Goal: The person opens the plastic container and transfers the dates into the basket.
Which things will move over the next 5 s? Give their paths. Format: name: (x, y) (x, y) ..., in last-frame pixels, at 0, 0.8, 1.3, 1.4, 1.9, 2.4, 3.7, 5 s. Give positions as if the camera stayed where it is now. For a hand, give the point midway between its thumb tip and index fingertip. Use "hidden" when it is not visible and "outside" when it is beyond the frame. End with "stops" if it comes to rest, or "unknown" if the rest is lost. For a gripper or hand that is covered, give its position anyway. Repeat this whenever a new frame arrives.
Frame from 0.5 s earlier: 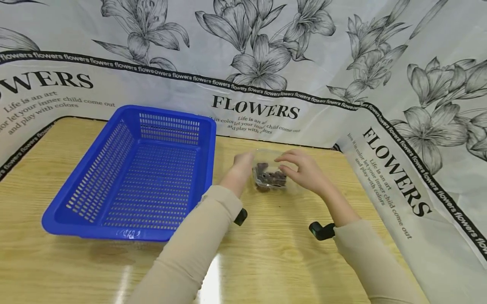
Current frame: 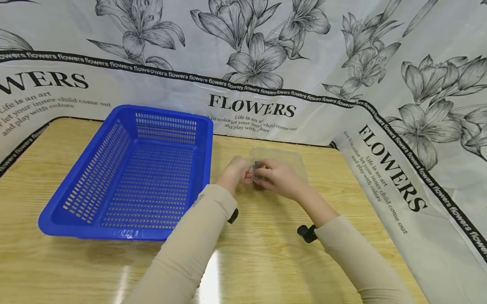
left hand: (259, 172) (261, 181) (261, 179) (260, 178) (261, 179) (264, 181) (312, 183) (304, 188)
right hand: (263, 178) (265, 176) (264, 176) (264, 175) (268, 171) (268, 175) (311, 180) (307, 183)

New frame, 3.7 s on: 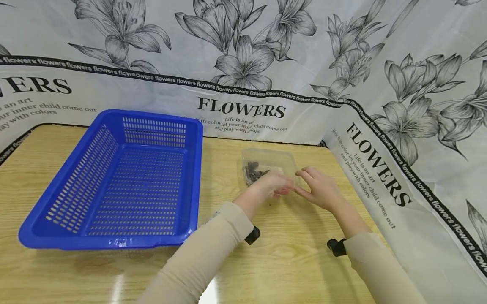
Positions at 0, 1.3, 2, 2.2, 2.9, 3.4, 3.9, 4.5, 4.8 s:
left hand: (302, 183) (295, 187) stops
right hand: (301, 180) (297, 182) (296, 183) (298, 183) (299, 182) (300, 182) (302, 173) (301, 170) (303, 167)

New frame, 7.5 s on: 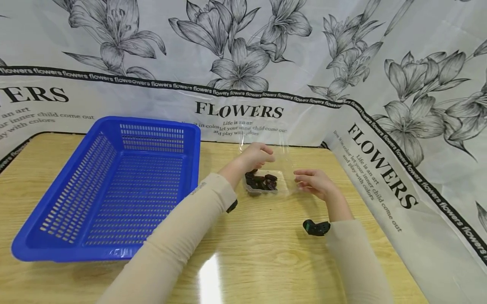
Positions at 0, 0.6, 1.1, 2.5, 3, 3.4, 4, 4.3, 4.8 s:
dark brown date: hidden hidden hidden (280, 173) (282, 172) (283, 159) (238, 148) (194, 139) (177, 146)
left hand: (282, 157) (284, 172) (280, 180) (288, 175) (293, 170) (294, 158) (250, 144) (209, 134) (190, 143)

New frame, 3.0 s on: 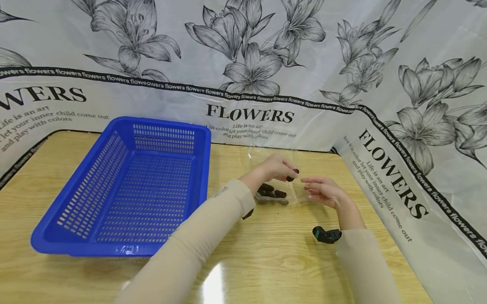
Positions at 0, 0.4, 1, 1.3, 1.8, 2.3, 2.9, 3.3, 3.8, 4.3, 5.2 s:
dark brown date: (292, 176) (294, 163) (249, 151) (206, 141) (189, 148) (181, 163) (184, 170) stops
left hand: (303, 174) (305, 162) (261, 147) (220, 137) (201, 144) (194, 162) (195, 165) (197, 143) (219, 128) (253, 140) (287, 173)

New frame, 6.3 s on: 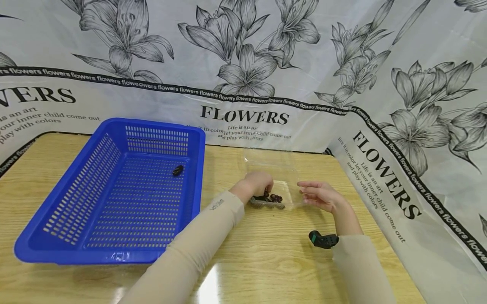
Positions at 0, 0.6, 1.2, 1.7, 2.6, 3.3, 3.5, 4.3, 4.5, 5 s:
dark brown date: hidden (277, 180) (276, 163) (276, 165) (240, 149) (192, 151) (183, 156) (163, 166) (161, 165) (152, 164)
left hand: (273, 190) (284, 182) (287, 162) (286, 163) (253, 147) (204, 150) (195, 154) (175, 163) (172, 162) (163, 162)

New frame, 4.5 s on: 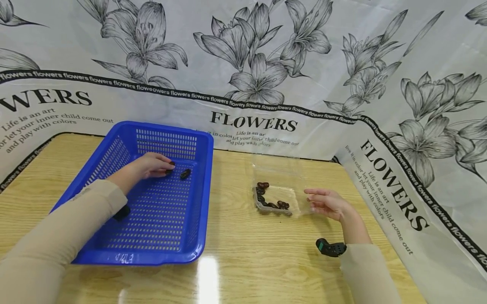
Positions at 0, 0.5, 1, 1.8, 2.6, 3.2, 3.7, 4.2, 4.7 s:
dark brown date: (283, 205) (283, 205) (283, 205) (283, 205) (283, 205) (283, 205) (284, 204) (284, 203) (284, 185)
left hand: (182, 165) (173, 164) (178, 162) (230, 143) (283, 166) (296, 191) (295, 206) (296, 202) (294, 184)

